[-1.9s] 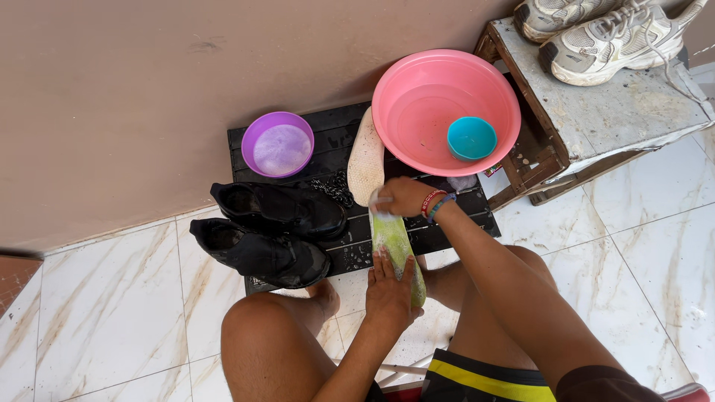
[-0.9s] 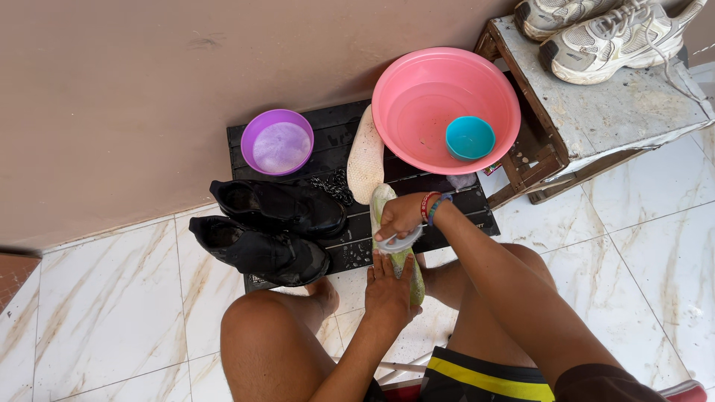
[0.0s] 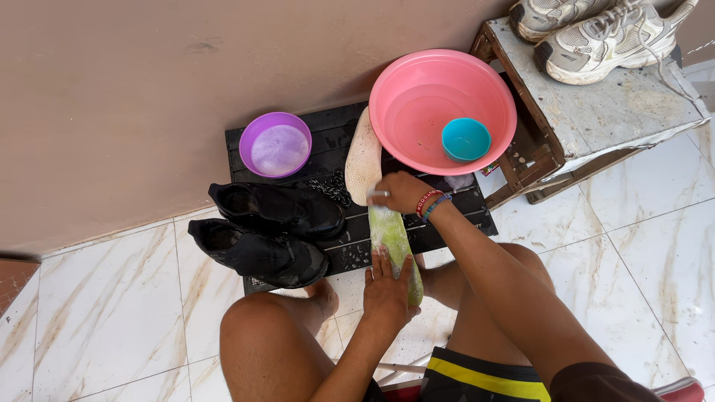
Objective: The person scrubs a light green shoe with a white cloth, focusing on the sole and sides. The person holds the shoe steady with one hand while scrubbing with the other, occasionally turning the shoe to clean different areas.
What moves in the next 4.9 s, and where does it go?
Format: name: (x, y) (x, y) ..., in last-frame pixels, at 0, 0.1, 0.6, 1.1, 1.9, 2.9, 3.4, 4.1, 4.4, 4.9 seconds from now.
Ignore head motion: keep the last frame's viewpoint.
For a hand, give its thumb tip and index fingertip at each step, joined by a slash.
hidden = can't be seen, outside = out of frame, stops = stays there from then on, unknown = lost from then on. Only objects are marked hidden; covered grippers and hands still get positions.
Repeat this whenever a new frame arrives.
small white scrub brush: (378, 197) (392, 234) (389, 233) (394, 235) (382, 194) (381, 187) (381, 191) (402, 241) (386, 211) (386, 210)
right hand: (368, 199)/(379, 204) (375, 233)/(390, 238) (376, 231)/(389, 237) (394, 234)/(393, 240) (376, 201)/(387, 208) (377, 193)/(385, 200) (375, 197)/(386, 206) (383, 243)/(399, 246) (377, 211)/(389, 216) (378, 211)/(389, 218)

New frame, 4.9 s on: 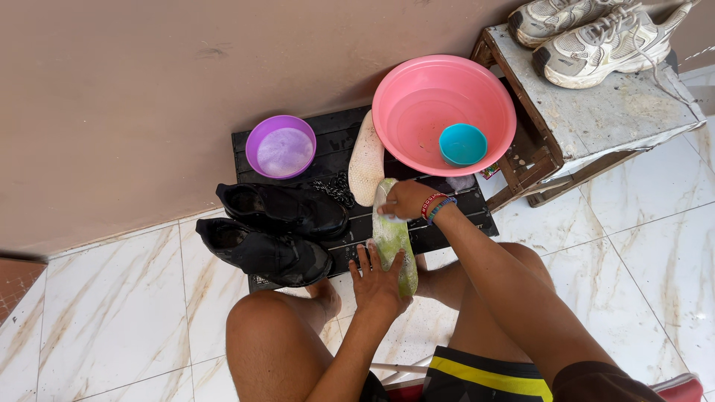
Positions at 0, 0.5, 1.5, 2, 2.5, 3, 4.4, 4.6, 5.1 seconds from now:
light green insole: (392, 236) (387, 224) (389, 222) stops
small white scrub brush: (388, 211) (386, 209) (380, 208) (396, 230) (408, 244) (403, 246) (388, 216) (398, 242) (392, 238)
left hand: (410, 300)/(400, 252) (393, 284)/(391, 252) (417, 303)/(398, 264) stops
right hand: (380, 212)/(391, 219) (378, 208)/(388, 216) (371, 207)/(381, 216) (380, 231)/(391, 236) (393, 246)/(406, 248) (390, 253)/(404, 253) (381, 221)/(393, 225) (385, 246)/(398, 248) (384, 237)/(395, 242)

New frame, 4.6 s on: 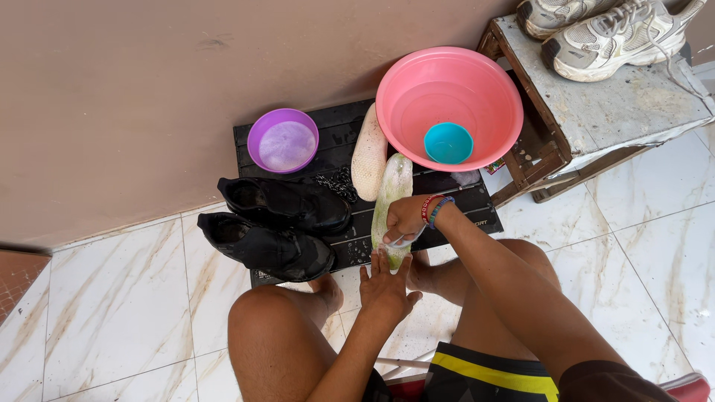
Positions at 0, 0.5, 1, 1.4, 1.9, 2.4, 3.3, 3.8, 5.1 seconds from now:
small white scrub brush: (401, 238) (394, 234) (387, 219) (406, 238) (392, 206) (385, 202) (388, 236) (396, 242) (389, 217)
right hand: (388, 242)/(401, 244) (387, 233)/(397, 237) (378, 223)/(391, 228) (387, 240)/(403, 243) (384, 202)/(396, 210) (376, 198)/(389, 207) (379, 235)/(391, 239) (380, 242)/(395, 246) (377, 220)/(392, 225)

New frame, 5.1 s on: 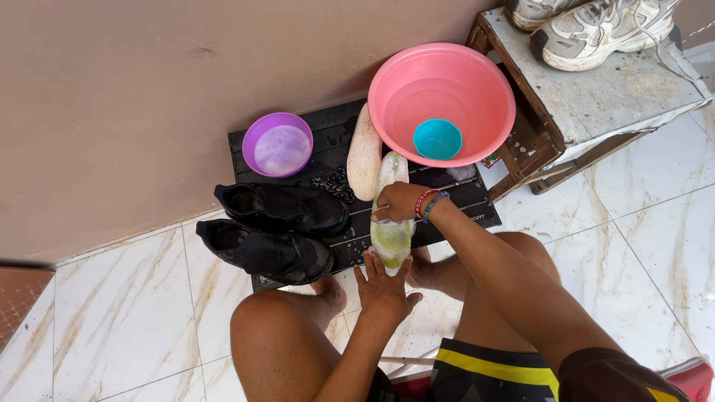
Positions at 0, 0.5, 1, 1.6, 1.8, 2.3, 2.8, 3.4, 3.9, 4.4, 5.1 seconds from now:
small white scrub brush: (385, 216) (384, 217) (386, 216) (388, 217) (390, 239) (392, 244) (392, 241) (390, 239) (390, 244) (390, 246) (389, 238)
right hand: (374, 219)/(389, 224) (371, 220)/(385, 225) (376, 219)/(390, 222) (379, 220)/(393, 225) (374, 245)/(389, 244) (378, 249)/(393, 248) (378, 243)/(393, 244) (376, 242)/(391, 243) (379, 248)/(393, 248) (378, 251)/(392, 249) (376, 240)/(390, 241)

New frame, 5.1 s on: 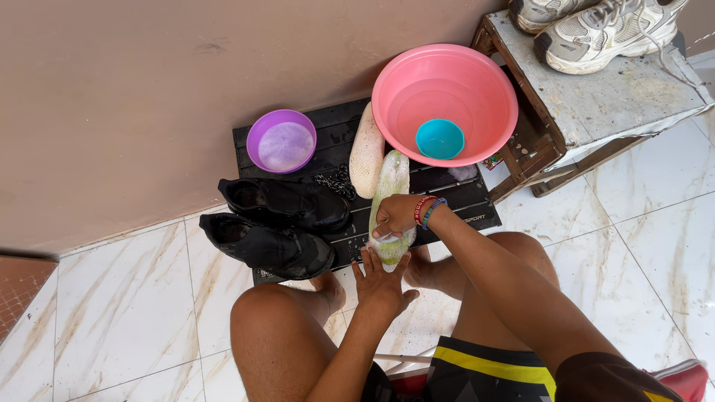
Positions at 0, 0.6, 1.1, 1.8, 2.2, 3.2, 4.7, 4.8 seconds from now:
left hand: (416, 293)/(406, 256) (415, 294)/(406, 256) (416, 293)/(405, 256) (380, 260)/(375, 252) (369, 247)/(369, 230) (368, 245)/(362, 226) (364, 250)/(368, 231) (365, 251)/(368, 231)
right hand: (375, 238)/(389, 239) (374, 255)/(390, 254) (381, 254)/(396, 253) (385, 231)/(402, 233) (384, 234)/(401, 237) (374, 250)/(387, 249) (380, 228)/(391, 231) (381, 234)/(393, 235)

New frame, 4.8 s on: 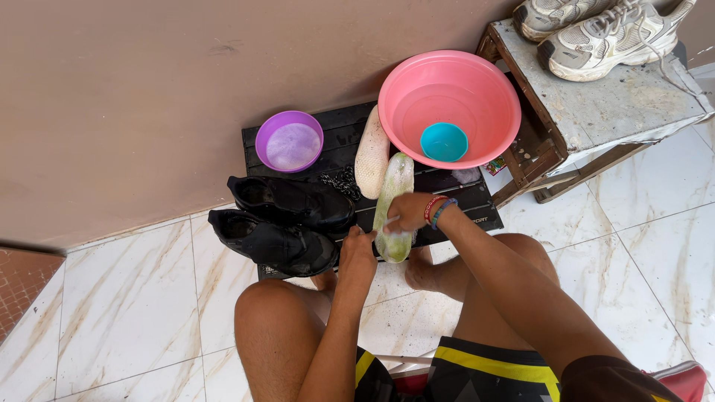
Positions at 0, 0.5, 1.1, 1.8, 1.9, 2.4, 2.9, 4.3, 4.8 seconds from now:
small white scrub brush: (394, 229) (395, 242) (399, 261) (395, 218) (397, 242) (398, 243) (397, 245) (394, 209) (389, 201)
right hand: (385, 233)/(396, 235) (385, 246)/(397, 248) (385, 260)/(398, 260) (387, 223)/(399, 229) (388, 247)/(400, 248) (388, 246)/(398, 249) (389, 249)/(398, 250) (384, 211)/(395, 216) (381, 202)/(390, 207)

